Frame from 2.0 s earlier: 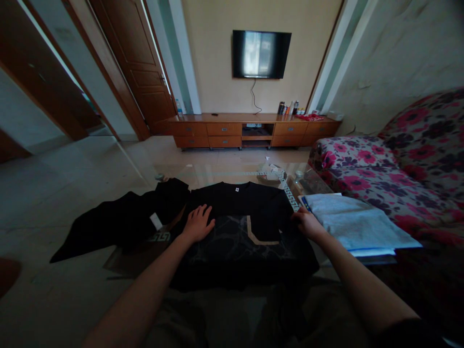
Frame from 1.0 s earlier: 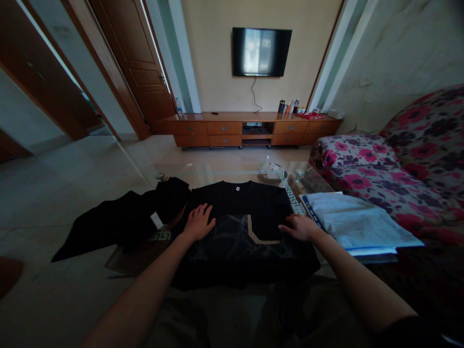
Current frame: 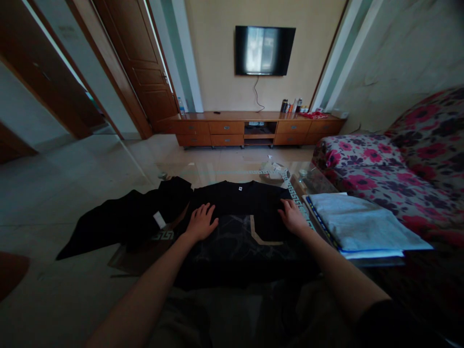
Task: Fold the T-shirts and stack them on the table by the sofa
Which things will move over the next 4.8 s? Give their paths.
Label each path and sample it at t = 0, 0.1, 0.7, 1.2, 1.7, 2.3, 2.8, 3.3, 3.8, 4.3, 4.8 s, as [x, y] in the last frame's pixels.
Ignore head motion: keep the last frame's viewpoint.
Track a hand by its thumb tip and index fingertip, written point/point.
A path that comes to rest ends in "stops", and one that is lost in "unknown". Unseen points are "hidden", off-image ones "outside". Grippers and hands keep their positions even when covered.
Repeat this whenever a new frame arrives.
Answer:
black T-shirt with tan-trimmed pocket: [246, 232] [246, 232] [245, 231] [246, 228] [245, 226] [244, 225] [246, 233] [247, 239] [248, 244] [250, 241] [251, 264]
left hand: [217, 219]/[214, 207] [217, 219]/[214, 207] [209, 213]/[207, 202] [213, 209]/[210, 198] [211, 200]/[204, 191] [209, 197]/[207, 194] [202, 222]/[201, 211] [189, 228]/[185, 216] [172, 296]/[166, 311] [179, 304]/[177, 303] [170, 304]/[165, 300]
right hand: [280, 210]/[281, 202] [278, 216]/[281, 204] [271, 214]/[274, 202] [275, 211]/[274, 199] [275, 199]/[281, 190] [279, 193]/[283, 192] [288, 216]/[290, 206] [301, 228]/[303, 216] [321, 287]/[328, 298] [338, 308]/[342, 304] [331, 281]/[334, 279]

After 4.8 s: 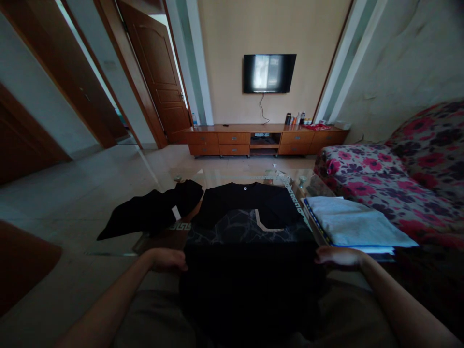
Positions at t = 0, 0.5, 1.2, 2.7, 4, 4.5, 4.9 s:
black T-shirt with tan-trimmed pocket: [250, 246] [248, 232] [250, 221] [245, 237] [249, 221] stops
left hand: [186, 271]/[182, 269] [197, 237]/[200, 218] [195, 229]/[202, 217] [171, 231]/[174, 233] [198, 219]/[202, 208] [199, 223]/[203, 211] [210, 222]/[210, 212]
right hand: [317, 263]/[321, 263] [301, 231]/[297, 216] [311, 219]/[302, 214] [325, 231]/[321, 231] [301, 222]/[296, 211] [301, 222]/[296, 210] [292, 218]/[290, 208]

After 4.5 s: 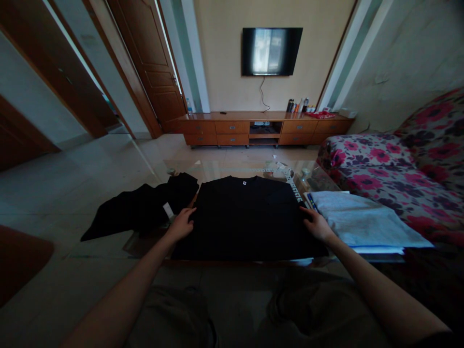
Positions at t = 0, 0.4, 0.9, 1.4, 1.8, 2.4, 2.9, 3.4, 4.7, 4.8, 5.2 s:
black T-shirt with tan-trimmed pocket: [248, 220] [247, 221] [249, 214] [249, 210] [249, 212] [248, 217] [248, 220] [247, 219] [249, 226] [248, 227] [247, 223]
left hand: [193, 222]/[197, 209] [205, 222]/[205, 210] [214, 215]/[212, 205] [247, 234]/[249, 217] [242, 233]/[243, 216] [207, 233]/[204, 218] [235, 221]/[233, 209] [217, 213]/[212, 201] [209, 185]/[203, 180] [209, 184]/[203, 178] [210, 181]/[210, 180]
right hand: [305, 220]/[300, 208] [296, 217]/[294, 205] [285, 217]/[286, 206] [238, 226]/[242, 212] [249, 231]/[248, 216] [288, 232]/[287, 216] [254, 225]/[257, 211] [274, 213]/[277, 202] unknown

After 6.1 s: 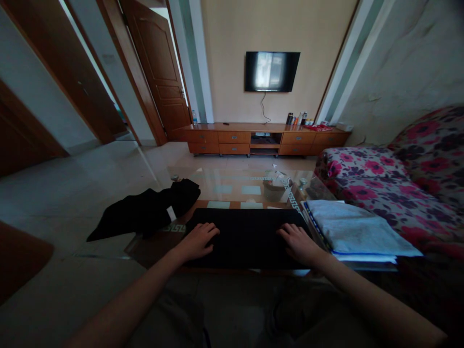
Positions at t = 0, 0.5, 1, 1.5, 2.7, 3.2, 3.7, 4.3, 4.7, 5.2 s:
left hand: [210, 244]/[218, 237] [214, 246]/[219, 244] [220, 246]/[218, 247] [240, 217]/[241, 211] [218, 221]/[214, 209] [215, 220]/[210, 206] [232, 227]/[233, 213] [240, 235]/[243, 219] [217, 217]/[212, 206] [211, 212]/[205, 204]
right hand: [290, 247]/[278, 236] [275, 247]/[271, 245] [267, 250]/[270, 251] [248, 213]/[246, 207] [278, 220]/[282, 209] [284, 219]/[290, 208] [265, 225]/[267, 211] [253, 235]/[254, 218] [280, 216]/[285, 206] [280, 217]/[287, 207]

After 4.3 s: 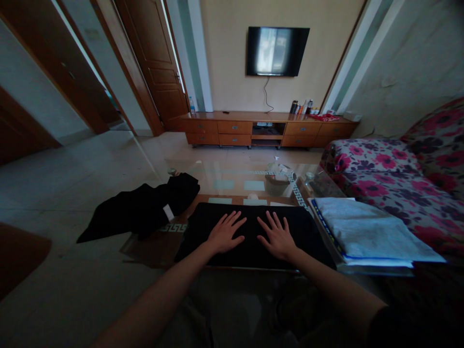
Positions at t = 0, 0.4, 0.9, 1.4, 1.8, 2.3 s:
left hand: [244, 238]/[247, 220] [219, 218]/[213, 205] [211, 212]/[205, 203] [202, 213]/[193, 207] [200, 221]/[193, 224] [213, 211]/[204, 209]
right hand: [259, 237]/[259, 219] [288, 216]/[293, 205] [288, 217]/[295, 206] [281, 221]/[288, 209] [281, 221]/[288, 210] [261, 221]/[260, 215]

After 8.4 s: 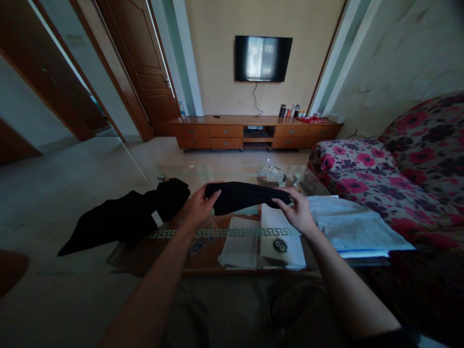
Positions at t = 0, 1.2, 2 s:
black T-shirt with tan-trimmed pocket: [246, 196] [249, 222] [254, 225]
left hand: [220, 193]/[221, 187] [245, 245]/[247, 226] [254, 291]/[252, 283]
right hand: [276, 202]/[276, 194] [269, 218]/[279, 210] [269, 211]/[276, 212]

